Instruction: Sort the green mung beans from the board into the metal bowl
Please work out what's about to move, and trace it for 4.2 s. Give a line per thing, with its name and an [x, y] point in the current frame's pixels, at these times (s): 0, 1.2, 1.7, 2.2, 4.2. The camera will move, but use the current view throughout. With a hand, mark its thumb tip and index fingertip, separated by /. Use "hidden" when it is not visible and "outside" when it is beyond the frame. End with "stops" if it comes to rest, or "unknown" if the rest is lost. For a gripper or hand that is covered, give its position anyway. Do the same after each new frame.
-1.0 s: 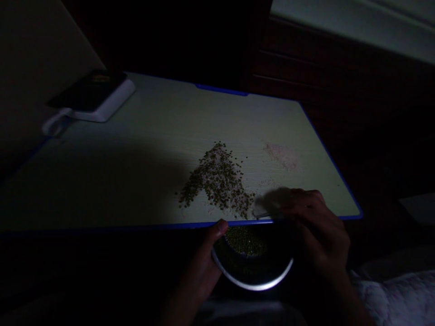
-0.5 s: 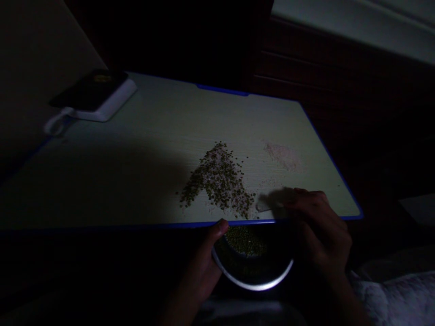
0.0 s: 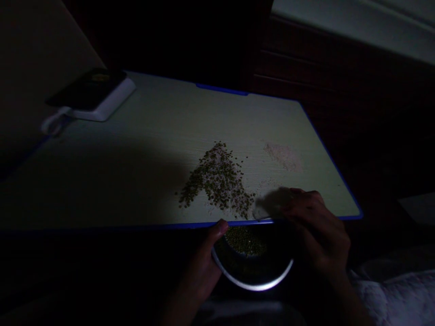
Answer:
round metal bowl: [252, 254] [234, 244] [232, 242] [234, 241] hidden
clear plastic protractor: [273, 213] [276, 198] [275, 198] [288, 191] [292, 170]
left hand: [227, 218]/[229, 216] [214, 221]/[201, 204] [203, 244]/[193, 224] [204, 220]/[210, 212] unknown
right hand: [293, 220]/[283, 218] [293, 207]/[286, 201] [297, 198]/[296, 189] [305, 191]/[307, 177] [305, 175]/[291, 171]

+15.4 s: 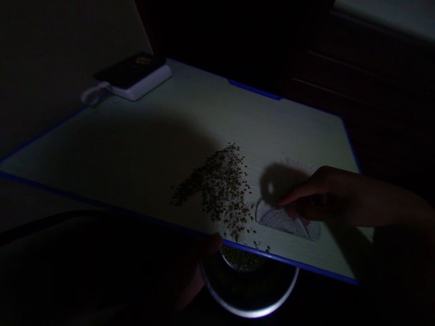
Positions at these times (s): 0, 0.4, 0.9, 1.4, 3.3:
clear plastic protractor: [287, 220] [294, 240] [288, 240] [283, 234] [288, 241]
left hand: [210, 234]/[223, 210] [212, 233]/[212, 210] [211, 233]/[215, 207] [215, 234]/[228, 210] [214, 233]/[219, 209]
right hand: [295, 218]/[276, 214] [300, 238]/[282, 234] [298, 235]/[280, 234] [290, 232]/[275, 231] [295, 239]/[275, 235]

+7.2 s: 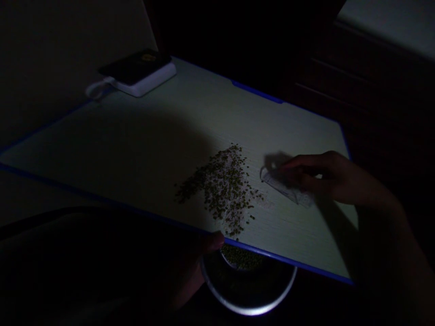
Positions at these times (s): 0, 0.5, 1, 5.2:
clear plastic protractor: [285, 186] [284, 207] [285, 211] [293, 232]
right hand: [289, 180]/[279, 175] [289, 204]/[273, 200] [288, 208]/[275, 207] [298, 230]/[283, 229]

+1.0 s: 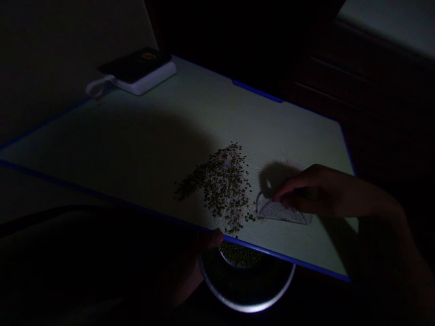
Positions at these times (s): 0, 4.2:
clear plastic protractor: [283, 209] [291, 229]
right hand: [286, 206]/[273, 205] [296, 227]/[282, 227]

